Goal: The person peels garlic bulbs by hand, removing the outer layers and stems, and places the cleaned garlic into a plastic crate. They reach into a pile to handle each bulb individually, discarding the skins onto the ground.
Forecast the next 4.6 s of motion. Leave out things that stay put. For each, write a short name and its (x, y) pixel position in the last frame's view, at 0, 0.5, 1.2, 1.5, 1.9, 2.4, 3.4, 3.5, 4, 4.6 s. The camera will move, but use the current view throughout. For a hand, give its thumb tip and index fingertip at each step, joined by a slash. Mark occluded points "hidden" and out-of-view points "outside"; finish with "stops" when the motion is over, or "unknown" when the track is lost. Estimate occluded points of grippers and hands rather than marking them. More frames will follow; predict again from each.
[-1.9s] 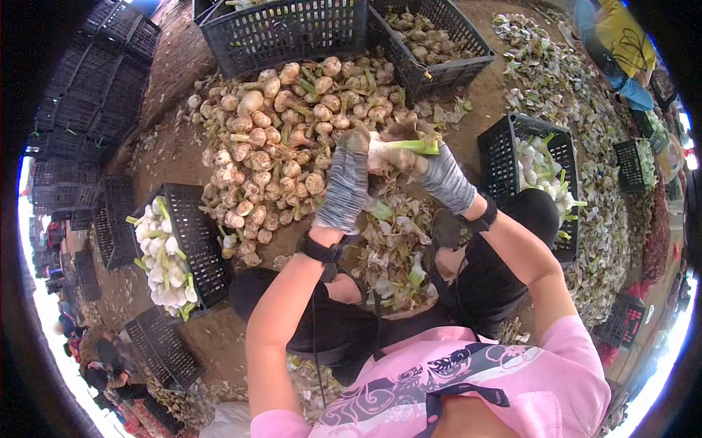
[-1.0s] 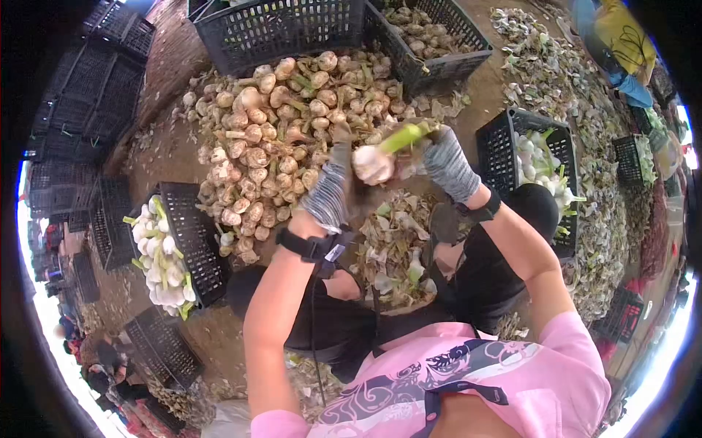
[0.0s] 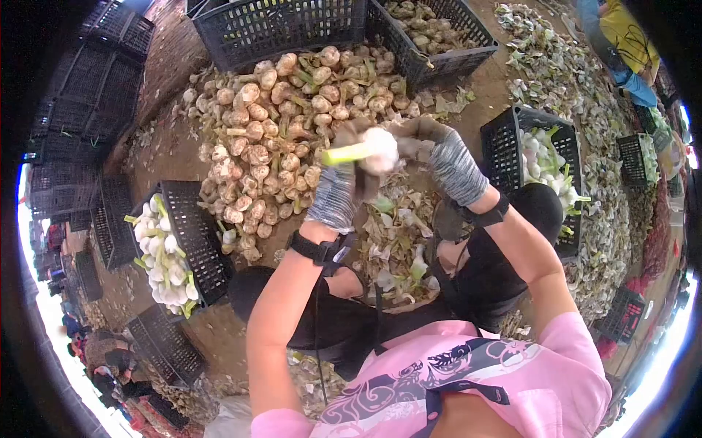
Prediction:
garlic bulb with green stem: (376, 150) (378, 141) (373, 142) (365, 143) (343, 150) (270, 143) (359, 148) (355, 149) (350, 181) (344, 145)
garlic bulb with dry stalk: hidden hidden hidden hidden hidden hidden (377, 136) (375, 137) (355, 138) (365, 134)
left hand: (369, 136)/(379, 139) (358, 132)/(365, 124) (340, 136)/(351, 123) (334, 138)/(343, 120) (312, 142)/(319, 121) (237, 117)/(257, 110) (394, 157)/(367, 113) (392, 159)/(366, 115) (324, 124)/(377, 130) (374, 139)/(367, 124)
right hand: (403, 149)/(397, 138) (440, 111)/(424, 106) (422, 135)/(417, 123) (400, 153)/(397, 126) (401, 185)/(399, 177) (392, 132)/(394, 126) (394, 129)/(388, 112) (396, 127)/(395, 106) (394, 148)/(381, 134) (389, 139)/(385, 123)

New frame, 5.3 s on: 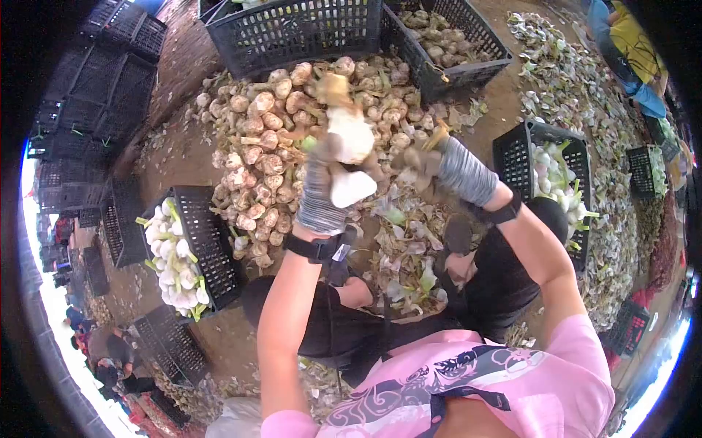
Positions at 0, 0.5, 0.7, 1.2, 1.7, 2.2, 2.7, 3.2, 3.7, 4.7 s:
garlic bulb with green stem: (351, 187) (381, 207) (383, 207) (392, 205) (378, 206) (376, 201) (389, 210) (376, 210) (382, 205) (390, 206)
garlic bulb with dry stalk: (350, 136) (391, 164) (394, 163) (400, 144) (391, 153) (373, 142) (397, 150) (399, 164) (396, 160) (404, 165)
left hand: (321, 139)/(362, 137) (388, 166)/(399, 155) (405, 179)/(401, 155) (413, 174)/(394, 129) (358, 143)/(378, 156) (354, 141)/(378, 149) (402, 168)/(391, 142) (395, 159)/(385, 148) (387, 167)/(382, 149) (396, 168)/(394, 155)
right hand: (416, 155)/(404, 155) (419, 144)/(412, 142) (423, 143)/(416, 137) (427, 124)/(419, 121) (405, 167)/(394, 157) (465, 195)/(427, 168) (421, 148)/(409, 140) (415, 152)/(402, 146) (413, 158)/(424, 144) (441, 134)/(434, 122)

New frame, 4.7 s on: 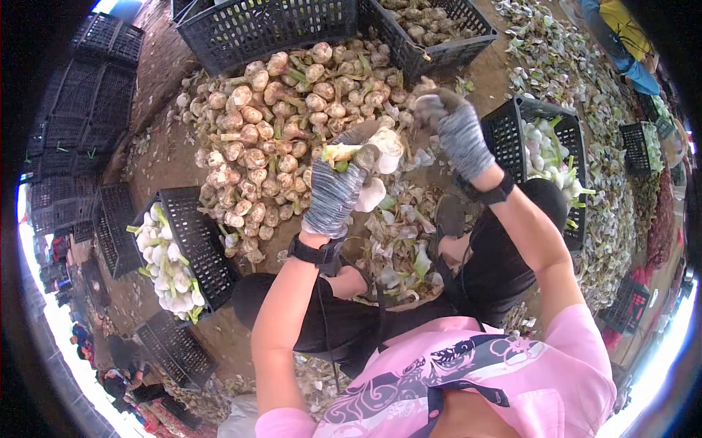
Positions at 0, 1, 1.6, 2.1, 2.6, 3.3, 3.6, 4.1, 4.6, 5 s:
garlic bulb with green stem: (371, 194) (358, 210) (348, 210) (265, 48) hidden hidden hidden hidden hidden hidden
garlic bulb with dry stalk: (383, 150) (377, 159) (368, 165) (300, 82) hidden hidden hidden hidden hidden hidden
garlic bulb with green stem: hidden hidden hidden hidden hidden hidden (334, 94) (359, 124) (344, 139) (366, 123)
small knife: hidden hidden (422, 90) (416, 103) (392, 147) (380, 171) hidden hidden hidden hidden
left hand: (375, 153)/(372, 139) (374, 151)/(375, 143) (368, 148)/(368, 146) (241, 50)/(270, 45) (230, 10)/(236, 16) (327, 112)/(309, 96) (342, 95)/(327, 85) (386, 150)/(343, 104) (300, 113)/(341, 126) (377, 136)/(354, 108)
right hand: (422, 114)/(415, 102) (394, 168)/(382, 148) (420, 102)/(407, 88) (409, 108)/(400, 100) (394, 153)/(390, 143) (395, 185)/(390, 180) (378, 142)/(372, 130) (388, 116)/(384, 111) (390, 159)/(367, 141) (391, 139)/(386, 116)

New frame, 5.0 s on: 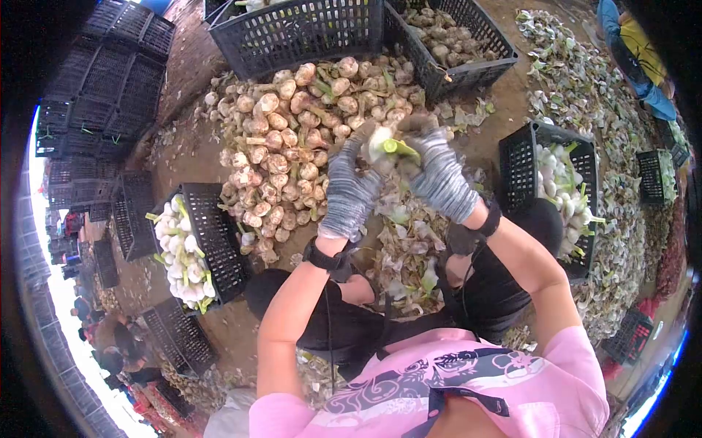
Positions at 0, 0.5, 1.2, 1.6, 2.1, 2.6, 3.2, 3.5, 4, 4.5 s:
garlic bulb with green stem: (383, 143) (376, 161) (377, 164) (364, 149) (371, 145) (365, 188) (320, 168) (342, 170) (361, 180) (342, 196)
garlic bulb with thick stem: hidden hidden hidden hidden hidden hidden (305, 102) (349, 128) (371, 147) (352, 153)
left hand: (392, 157)/(373, 128) (377, 154)/(378, 148) (369, 160)/(366, 148) (346, 153)/(355, 137) (352, 150)/(361, 140) (349, 157)/(364, 157) (301, 143)/(299, 144) (341, 148)/(325, 131) (384, 173)/(354, 119) (321, 140)/(365, 144)
right hand: (405, 161)/(401, 138) (404, 164)/(399, 154) (426, 135)/(414, 137) (419, 188)/(403, 171) (398, 146)/(398, 143) (387, 150)/(392, 147) (324, 104)/(330, 101) (372, 80)/(362, 81) (386, 130)/(388, 126) (393, 161)/(392, 142)

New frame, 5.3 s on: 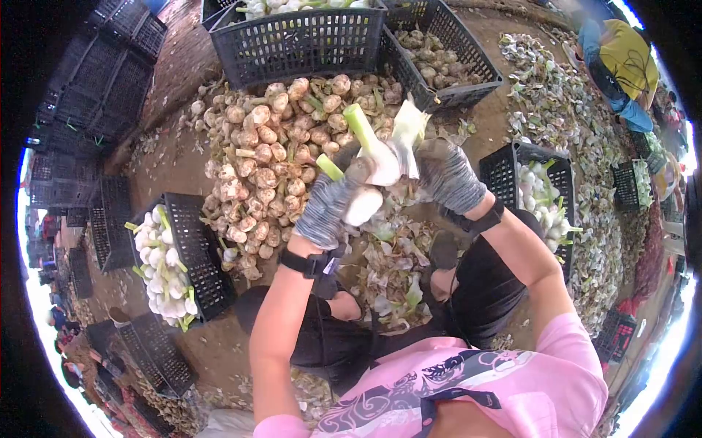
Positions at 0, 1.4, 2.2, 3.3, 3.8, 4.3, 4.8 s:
garlic bulb with green stem: (362, 205) (322, 145) hidden hidden hidden hidden hidden
garlic bulb with thick stem: (380, 163) (330, 112) hidden hidden hidden hidden hidden
large garlic bulb with green stem: hidden hidden (301, 84) (384, 142) (348, 144) (374, 138) (370, 152)
left hand: (365, 163)/(372, 153) (311, 114)/(331, 112) (302, 83)/(292, 74) (402, 174)/(373, 110) (319, 122)/(355, 129) (383, 154)/(368, 131) (356, 156)/(355, 143)
right hand: (419, 152)/(402, 143) (400, 193)/(394, 183) (412, 205)/(410, 202) (408, 127)/(398, 128) (387, 181)/(378, 164) (385, 171)/(389, 140) (421, 131)/(406, 128)

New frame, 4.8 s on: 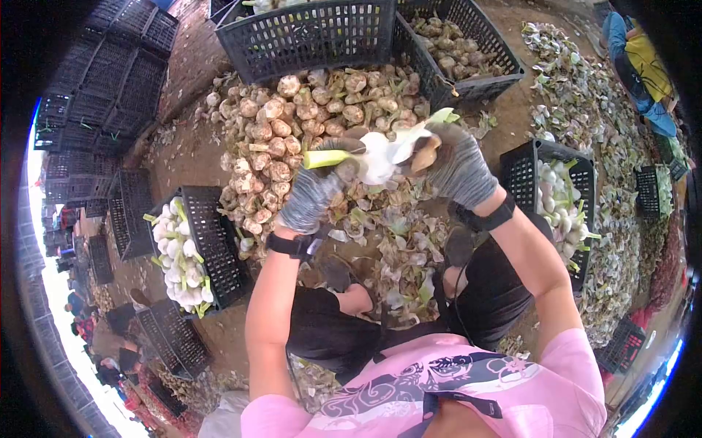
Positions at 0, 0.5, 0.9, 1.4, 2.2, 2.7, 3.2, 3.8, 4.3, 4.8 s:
large garlic bulb with green stem: (374, 157) (349, 134) (334, 110) hidden hidden hidden hidden hidden hidden hidden
garlic bulb with green stem: hidden hidden hidden hidden (385, 152) (370, 167) (366, 172) (376, 163) (370, 168) (378, 182)
left hand: (358, 162)/(359, 147) (315, 137)/(338, 129) (311, 108)/(327, 112) (306, 51)/(298, 45) (407, 157)/(396, 146) (392, 162)/(379, 144) (340, 150)/(372, 154) (375, 160)/(368, 146) (357, 171)/(358, 147) (369, 184)/(367, 161)
right hand: (429, 134)/(414, 130) (459, 139)/(427, 143) (412, 224)/(414, 211) (423, 210)/(422, 206) (397, 173)/(399, 157) (397, 166)/(397, 168) (396, 184)/(388, 163) (417, 157)/(405, 149) (442, 119)/(429, 124) (403, 167)/(396, 162)

